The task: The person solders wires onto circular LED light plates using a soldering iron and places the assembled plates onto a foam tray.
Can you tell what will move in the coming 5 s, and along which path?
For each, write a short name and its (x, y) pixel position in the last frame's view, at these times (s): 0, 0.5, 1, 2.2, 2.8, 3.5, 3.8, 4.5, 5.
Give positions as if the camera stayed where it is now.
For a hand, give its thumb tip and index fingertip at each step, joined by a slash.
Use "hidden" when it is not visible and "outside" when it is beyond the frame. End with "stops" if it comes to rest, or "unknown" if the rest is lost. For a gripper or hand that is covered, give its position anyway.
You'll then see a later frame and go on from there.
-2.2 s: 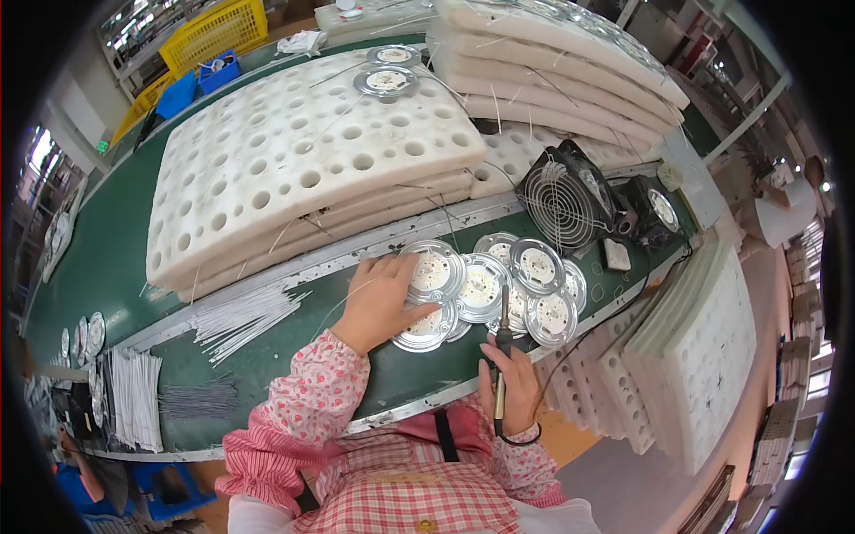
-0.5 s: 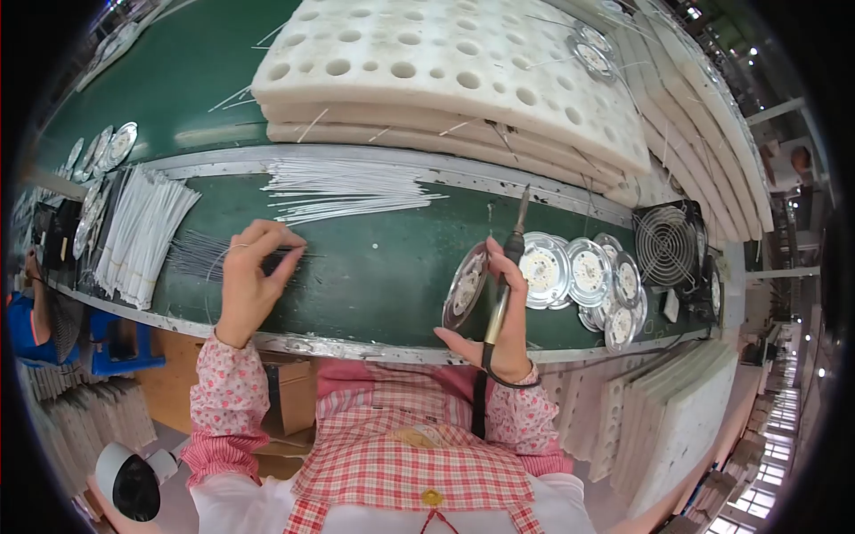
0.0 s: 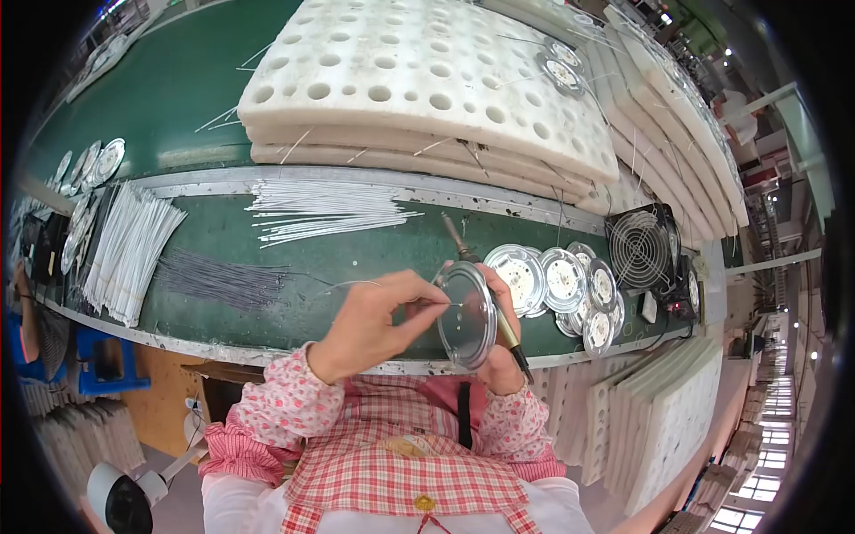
soldering iron: (486, 294) (478, 285) (468, 276) (493, 310) (492, 345) (498, 329) (498, 336) (479, 348) (501, 332)
round silver LED plate: (465, 315) (445, 310) (427, 300) (427, 308) (424, 304) (424, 304) (424, 304) (449, 355) (464, 307)
thin gray wire: (367, 286) (364, 286) hidden hidden hidden hidden hidden hidden (385, 283)
curved silver solder wire: (358, 282) (362, 283) hidden hidden (324, 288) (336, 309) (335, 323) (343, 243) (352, 188)
left hand: (430, 308)/(441, 293) (428, 311)/(433, 296) (412, 284)/(409, 296) (394, 322)/(384, 320) (396, 319)/(385, 321) (393, 316)/(409, 299) (384, 322)/(416, 294) (392, 217)/(389, 213) (376, 201)/(373, 197)
right hand: (492, 353)/(477, 263) (431, 362)/(467, 265) (400, 342)/(451, 265) (477, 326)/(482, 301) (477, 341)/(470, 332) (487, 321)/(478, 319) (489, 331)/(482, 323) (457, 385)/(470, 343) (477, 331)/(491, 311)

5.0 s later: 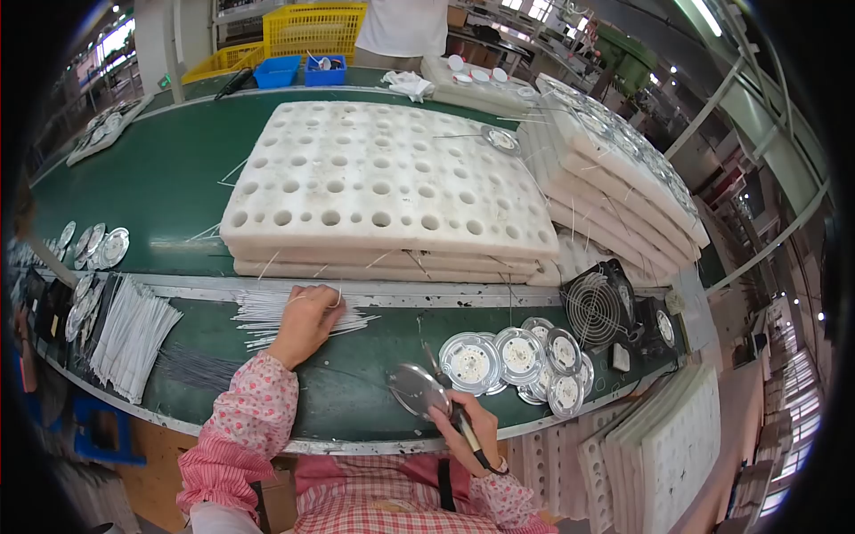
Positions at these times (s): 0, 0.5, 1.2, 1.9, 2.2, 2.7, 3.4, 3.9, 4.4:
soldering iron: (456, 410) (454, 377) (420, 396) (419, 367) (422, 372) (417, 379) (438, 384) (443, 430) (451, 420)
round silver LED plate: (419, 392) (419, 370) (401, 391) (393, 390) (394, 391) (387, 394) stops
thin gray wire: (350, 378) (345, 348) hidden hidden hidden hidden (357, 343) stops
thin white wire: (318, 310) (352, 368) (330, 383) (323, 393) (317, 405) (314, 387) (305, 389) (308, 391) (462, 239)
curved silver solder wire: (318, 299) (343, 365) hidden hidden hidden (329, 379) (307, 375) (318, 381) (332, 402)
left hand: (339, 309)/(336, 306) (398, 374)/(397, 368) (384, 395)/(387, 386) (375, 391)/(381, 382) (376, 393)/(375, 387) (376, 394)/(368, 388) (360, 401)/(352, 405) (366, 409)/(358, 409) (378, 412)/(380, 405)
right hand: (434, 412)/(444, 393) (432, 381)/(446, 365) (383, 428)/(409, 381) (375, 428)/(411, 349) (372, 424)/(415, 354) (389, 406)/(406, 364) (423, 402)/(422, 384) (432, 426)/(426, 417) (441, 418)/(435, 413)

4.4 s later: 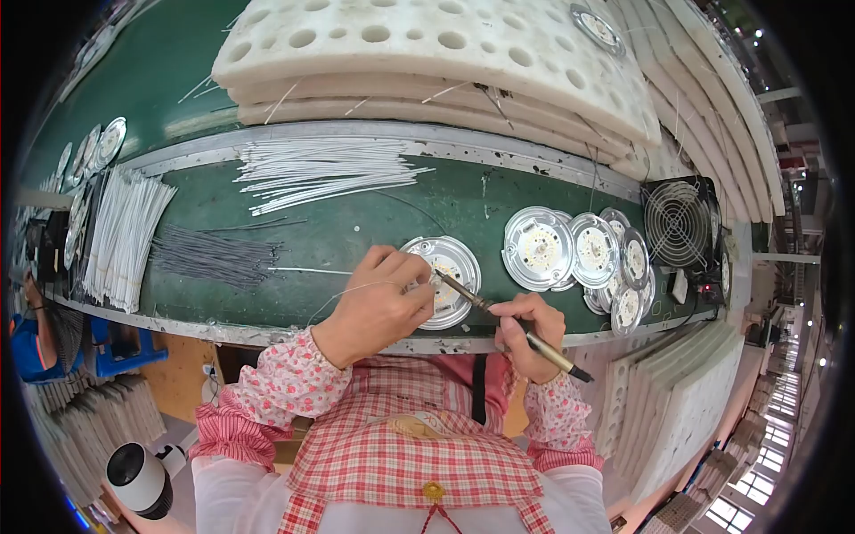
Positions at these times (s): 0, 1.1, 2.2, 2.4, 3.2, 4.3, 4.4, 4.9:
soldering iron: (513, 324) (557, 271) (566, 250) (574, 261) (516, 274) (526, 279) (536, 274) (512, 318)
round silver LED plate: (437, 282) (500, 188) (623, 82) stops
round silver LED plate: (537, 248) (537, 248) (533, 254) (521, 274) (486, 289) (482, 287) (502, 284) (498, 285)
thin gray wire: hidden hidden hidden (243, 243) (335, 253) (403, 280) (371, 270) (380, 249)
curved silver solder wire: (361, 286) hidden (220, 257) (214, 255) (376, 266) (402, 288) (395, 268) (372, 222)
left hand: (420, 301)/(424, 293) (512, 168)/(503, 136) (274, 243)/(273, 241) (268, 254)/(267, 242) (409, 277)/(403, 267) (451, 286)/(457, 280) (438, 278)/(439, 269) (441, 245)/(435, 239)
right hand: (502, 319)/(494, 310) (474, 316)/(554, 259) (505, 288)/(574, 225) (487, 318)/(576, 242) (517, 317)/(503, 230) (476, 327)/(522, 243) (473, 316)/(533, 251) (508, 309)/(499, 294)

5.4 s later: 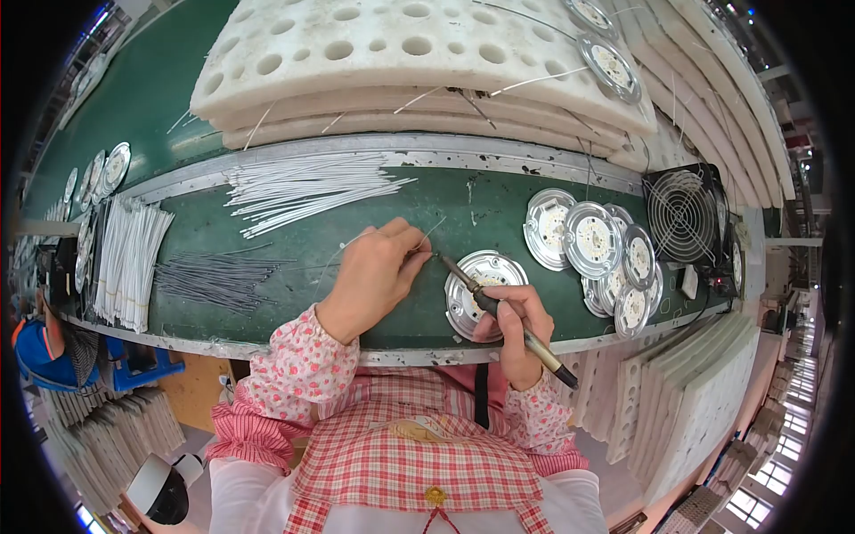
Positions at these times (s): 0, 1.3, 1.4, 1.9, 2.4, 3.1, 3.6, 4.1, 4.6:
soldering iron: (505, 318) (502, 278) (500, 277) (494, 273) (476, 280) (506, 338) (516, 323) (516, 328) (488, 327)
round silver LED plate: (486, 294) (478, 290) (476, 291) (450, 297) (432, 289) (434, 286) (434, 286) (434, 286) (452, 327)
thin gray wire: (367, 262) (372, 297) (372, 296) (373, 306) (335, 314) (330, 301) (324, 302) (324, 302) (359, 260)
curved silver solder wire: (355, 240) (359, 262) (360, 263) (353, 291) (344, 264) (344, 271) (354, 270) (335, 306) (325, 237)
left hand: (424, 256)/(419, 250) (442, 289)/(445, 275) (440, 289)/(444, 275) (435, 296)/(438, 284) (431, 285)/(409, 269) (409, 301)/(398, 301) (420, 293)/(416, 288) (393, 307)/(422, 279) (395, 246)/(401, 227)
right hand: (502, 305)/(488, 294) (517, 338)/(494, 232) (513, 339)/(490, 231) (413, 365)/(486, 244) (412, 326)/(466, 260) (487, 331)/(479, 319) (502, 313)/(490, 307) (499, 322)/(495, 306) (440, 365)/(478, 304)

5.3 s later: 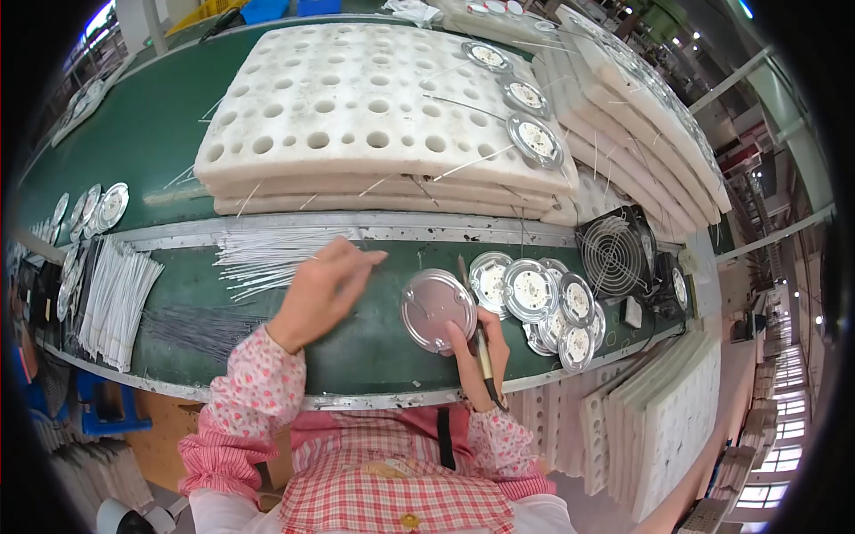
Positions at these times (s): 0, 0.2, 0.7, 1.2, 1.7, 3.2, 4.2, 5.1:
soldering iron: (478, 334) (471, 329) (462, 333) (451, 342) (438, 316) (474, 376) (467, 376) (503, 335)
round silver LED plate: (438, 311) (431, 307) (427, 321) (417, 344) (408, 341) (406, 341) (404, 341) (478, 72)
thin gray wire: (374, 266) (352, 255) (352, 264) (428, 290) (421, 274) (454, 300) (455, 295) (507, 160)
thin white wire: (321, 260) (341, 312) (343, 330) (328, 348) (324, 356) (314, 342) (312, 343) hidden
curved silver solder wire: (339, 296) (350, 296) (352, 319) hidden hidden (341, 332) (327, 355) hidden
left hand: (367, 275)/(377, 261) (403, 311)/(411, 300) (413, 328)/(415, 323) (397, 346)/(399, 334) (390, 337)/(393, 329) (391, 346)/(394, 334) (369, 358)/(380, 340) (475, 67)/(456, 64)
right hand: (448, 327)/(464, 310) (443, 322)/(458, 305) (435, 338)/(451, 321) (399, 386)/(433, 328) (391, 382)/(426, 293) (458, 363)/(449, 357) (441, 373)/(453, 346) (444, 361)/(506, 318)

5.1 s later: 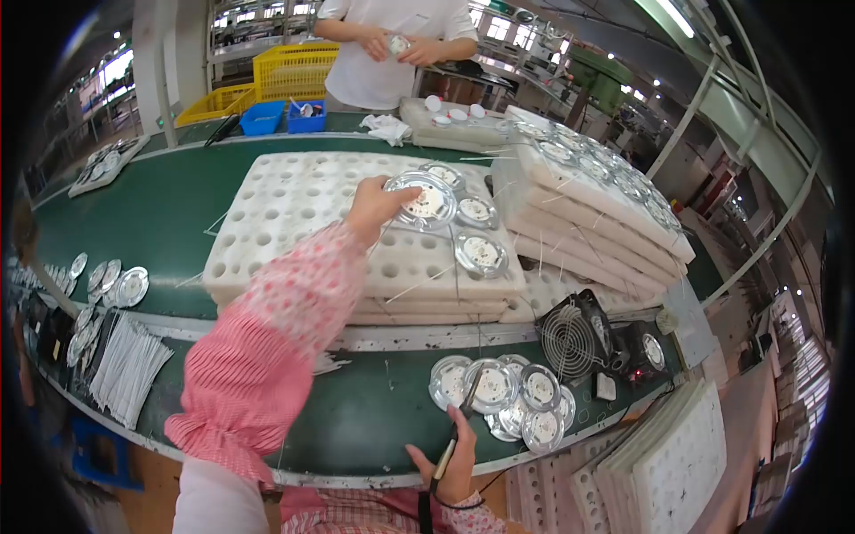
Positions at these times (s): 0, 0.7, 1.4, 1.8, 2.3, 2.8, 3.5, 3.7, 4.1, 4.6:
soldering iron: (456, 425) (457, 423) (457, 430) (461, 419) (425, 455) (423, 402) (422, 413) (425, 421) (404, 418) (403, 412)
round silver LED plate: (453, 382) (453, 382) (453, 382) (453, 382) (453, 382) (422, 402) (398, 430) (405, 437) (395, 438) (378, 436)
thin gray wire: hidden hidden hidden hidden hidden hidden (230, 386) (258, 402) (330, 426) (333, 433)
curved silver solder wire: hidden hidden hidden hidden (325, 460) (272, 422) (214, 368) (241, 384) (311, 418) (302, 417)
left hand: (417, 198)/(405, 194) (454, 189)/(438, 174) (411, 203)/(427, 198) (414, 312)/(417, 297) (365, 477)/(353, 477) (250, 409)/(249, 404) (262, 371)/(263, 365) (293, 402)/(298, 395) (366, 437)/(369, 427) (364, 435)/(365, 427)
right hand: (407, 448)/(455, 410) (416, 437)/(454, 405) (422, 435)/(457, 408) (437, 433)/(453, 408) (409, 458)/(417, 451) (406, 434)/(409, 406) (373, 459)/(401, 411) (385, 471)/(417, 408) (400, 454)/(397, 399) (356, 467)/(387, 405)

